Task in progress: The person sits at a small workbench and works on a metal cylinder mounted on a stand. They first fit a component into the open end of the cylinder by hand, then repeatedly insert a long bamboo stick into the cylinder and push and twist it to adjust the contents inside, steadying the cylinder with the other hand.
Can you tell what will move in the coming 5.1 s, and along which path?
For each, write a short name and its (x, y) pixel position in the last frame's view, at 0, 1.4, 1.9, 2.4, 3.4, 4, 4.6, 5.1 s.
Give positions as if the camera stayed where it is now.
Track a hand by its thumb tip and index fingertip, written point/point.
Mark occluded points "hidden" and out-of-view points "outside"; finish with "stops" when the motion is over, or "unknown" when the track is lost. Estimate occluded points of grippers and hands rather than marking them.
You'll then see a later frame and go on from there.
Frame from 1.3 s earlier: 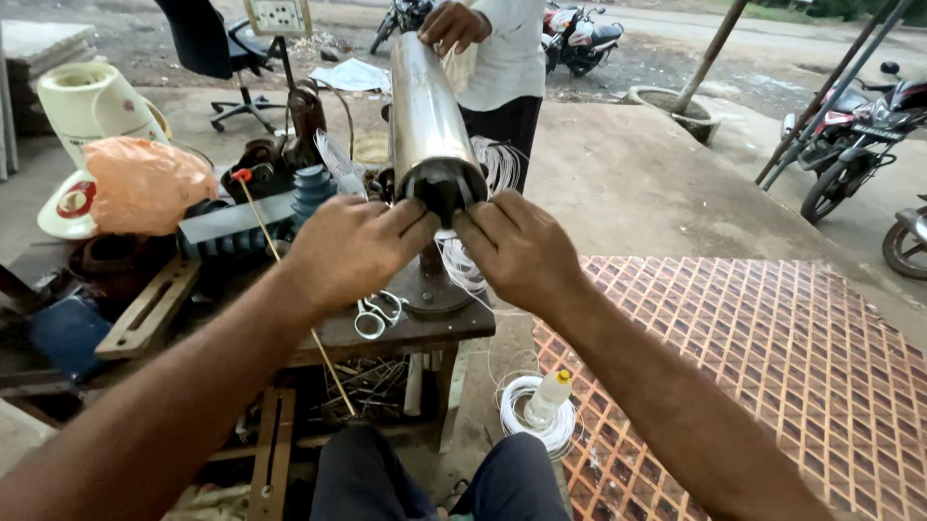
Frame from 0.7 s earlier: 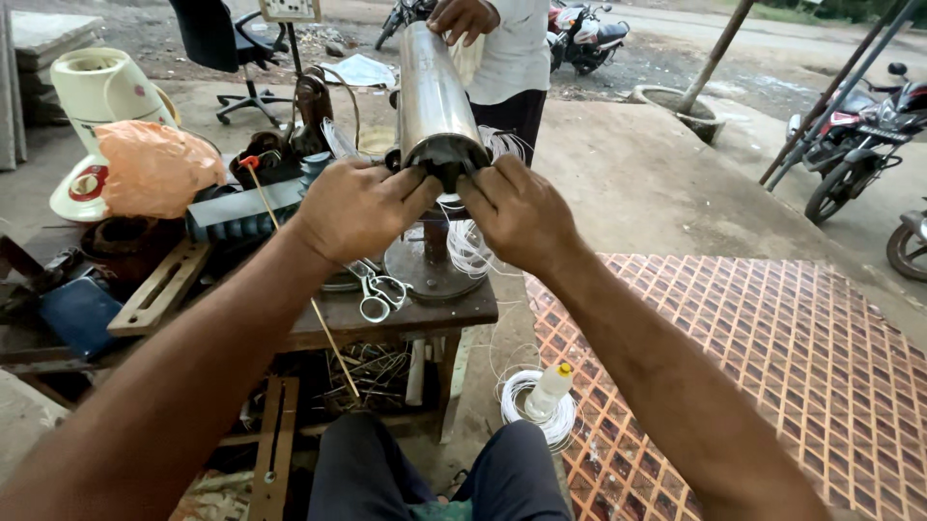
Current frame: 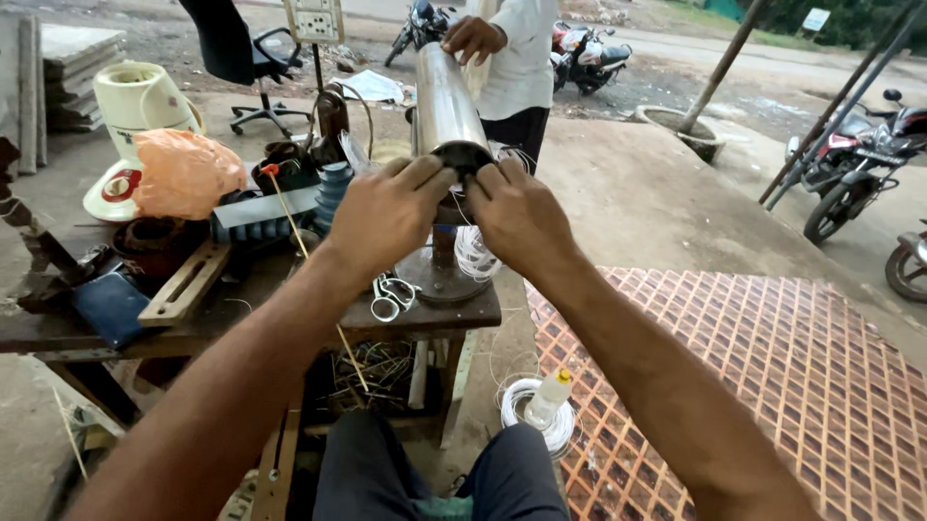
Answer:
left hand: (428, 203)/(443, 177) (418, 194)/(427, 184) (407, 193)/(422, 187) (427, 173)/(437, 146) (421, 175)/(427, 150) (410, 193)/(415, 173) (443, 217)/(422, 218) (434, 218)/(426, 218)
right hand: (483, 204)/(479, 191) (472, 205)/(475, 200) (459, 201)/(468, 200) (461, 194)/(471, 188) (450, 203)/(460, 194) (451, 200)/(457, 190) (449, 251)/(460, 234) (453, 197)/(459, 174)

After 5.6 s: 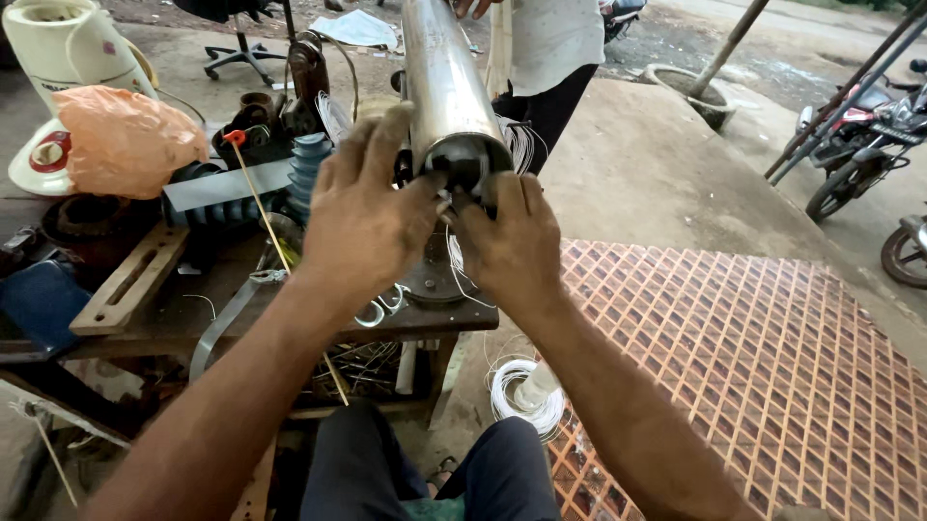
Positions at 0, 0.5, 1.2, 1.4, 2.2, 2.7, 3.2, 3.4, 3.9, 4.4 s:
steel cylinder: (450, 93) (457, 88) (453, 103) (456, 104) (449, 52) (404, 84) (478, 84) (489, 76) (500, 90) (503, 127)
looped bundle of white wire: (521, 152) (521, 152) (521, 152) (521, 152) (489, 196) (467, 176) (440, 224) (439, 207) (425, 219) (386, 239)
left hand: (431, 198)/(434, 178) (447, 216)/(451, 176) (440, 200)/(441, 176) (450, 160)/(439, 103) (497, 142)/(481, 94) (352, 129)/(345, 61) (292, 49)/(280, 33) (292, 52)/(303, 6) (316, 87)/(329, 51) (367, 185)/(376, 147)
right hand: (451, 221)/(459, 199) (494, 214)/(485, 184) (531, 194)/(525, 181) (553, 200)/(552, 191) (591, 137)/(592, 128) (653, 136)/(656, 133) (693, 115)/(719, 89) (709, 117)/(701, 81) (750, 122)/(690, 99) (635, 218)/(634, 173)

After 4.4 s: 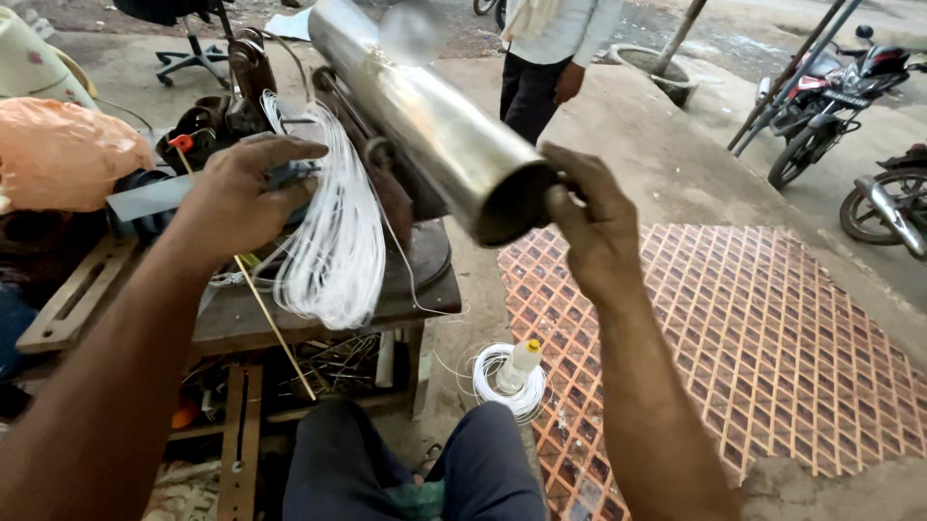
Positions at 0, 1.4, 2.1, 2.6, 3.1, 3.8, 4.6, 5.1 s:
steel cylinder: (427, 123) (395, 134) (378, 123) (382, 128) (376, 136) (369, 135) (373, 158) (373, 158)
thin wooden rod: (251, 281) (251, 281) (251, 281) (251, 281) (251, 281) (251, 281) (226, 294) (185, 314)
looped bundle of white wire: (333, 232) (269, 243) stops
left hand: (314, 186)/(320, 151) (411, 269)/(403, 242) (403, 262)/(402, 242) (397, 259)/(402, 251) (380, 270)/(386, 257) (396, 264)/(406, 244) (303, 363)/(272, 373) (187, 301)/(209, 313)
right hand: (551, 193)/(547, 154) (439, 258)/(434, 186) (429, 262)/(427, 182) (427, 263)/(427, 180) (429, 260)/(429, 181) (434, 253)/(433, 176) (448, 388)/(447, 371) (426, 485)/(421, 459)

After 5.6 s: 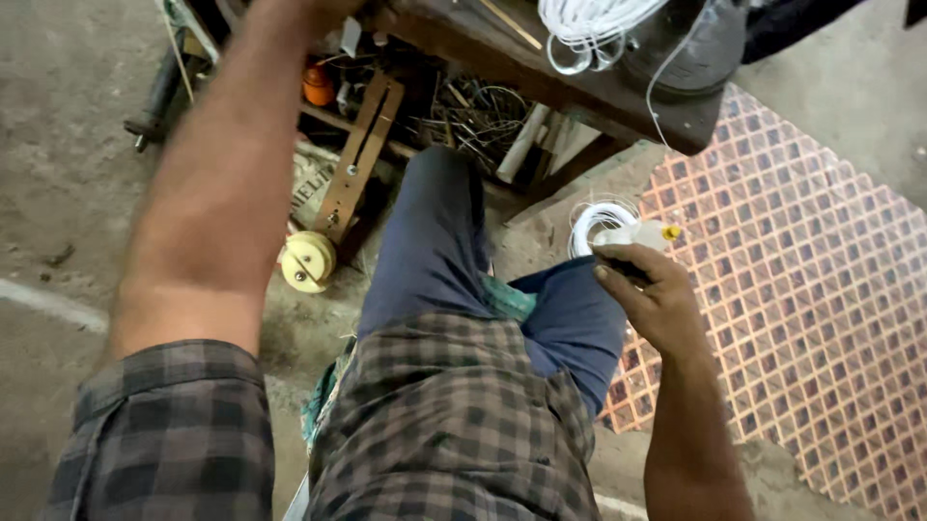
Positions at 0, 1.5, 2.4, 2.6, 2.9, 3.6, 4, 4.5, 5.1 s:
long bamboo stick: hidden hidden hidden (377, 108) (413, 163) (884, 405) outside hidden hidden
thin wooden rod: (507, 22) hidden outside outside outside stops
left hand: outside outside (468, 102)/(470, 106) (416, 127)/(417, 129) (427, 203)/(420, 201) (799, 339)/(908, 314) outside outside outside
right hand: (599, 273)/(600, 251) (462, 4)/(460, 8) outside outside (427, 15)/outside outside/(917, 387) unknown

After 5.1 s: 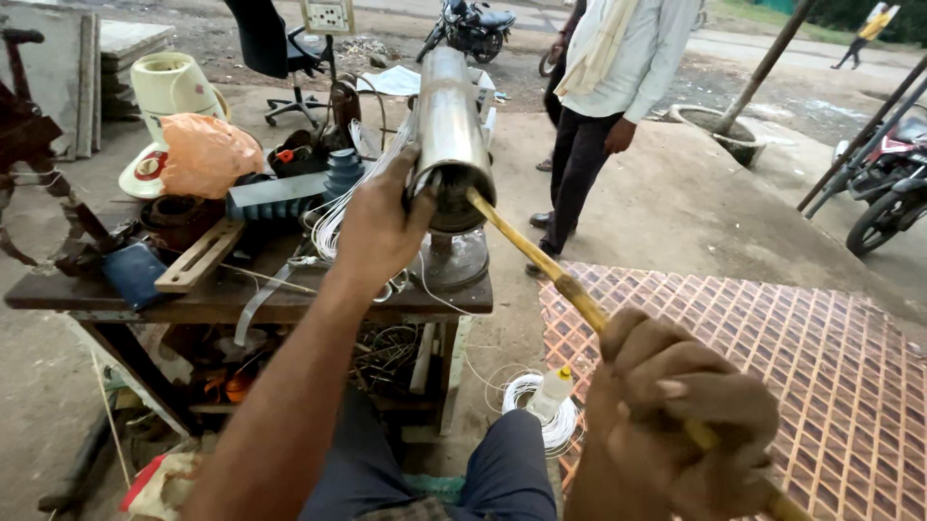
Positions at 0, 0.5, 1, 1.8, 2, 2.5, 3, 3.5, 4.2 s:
long bamboo stick: (623, 347) (601, 347) (600, 312) (566, 356) (575, 353) (525, 338) (546, 316) (570, 317) (573, 345)
left hand: (433, 189)/(415, 145) (449, 203)/(399, 175) (464, 210)/(427, 196) (462, 218)/(435, 190) (460, 208)/(431, 190) (448, 203)/(430, 195) (450, 203)/(433, 195) (461, 214)/(427, 189) (441, 211)/(425, 199)
right hand: (750, 453)/(663, 391) (568, 296)/(542, 260) (558, 223)/(524, 190) (614, 361)/(576, 308) (611, 371)/(588, 323) (481, 244)/(487, 221) (488, 214)/(496, 186) (512, 227)/(522, 197) (636, 410)/(631, 368)

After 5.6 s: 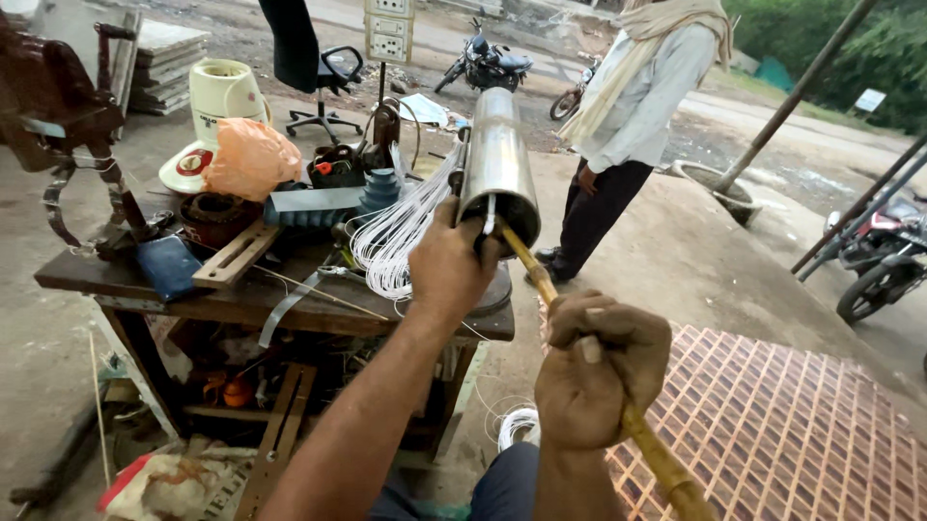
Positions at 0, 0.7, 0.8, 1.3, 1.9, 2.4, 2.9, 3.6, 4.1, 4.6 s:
long bamboo stick: (597, 369) (628, 380) (623, 376) (609, 377) (603, 395) (617, 398) (662, 379) (694, 355) (654, 357) (652, 329)
left hand: (494, 241)/(482, 218) (485, 240)/(471, 226) (485, 241)/(470, 228) (483, 240)/(467, 221) (486, 237)/(467, 219) (484, 222)/(462, 193) (464, 212)/(461, 186) (511, 253)/(482, 215) (505, 251)/(491, 226) (497, 253)/(490, 229)
right hand: (586, 341)/(596, 325) (654, 385)/(644, 367) (631, 366)/(627, 346) (622, 385)/(612, 362) (703, 446)/(607, 389) (706, 426)/(608, 375) (746, 386)/(631, 339) (732, 322)/(634, 269) (729, 368)/(670, 307) (628, 243)/(582, 214)

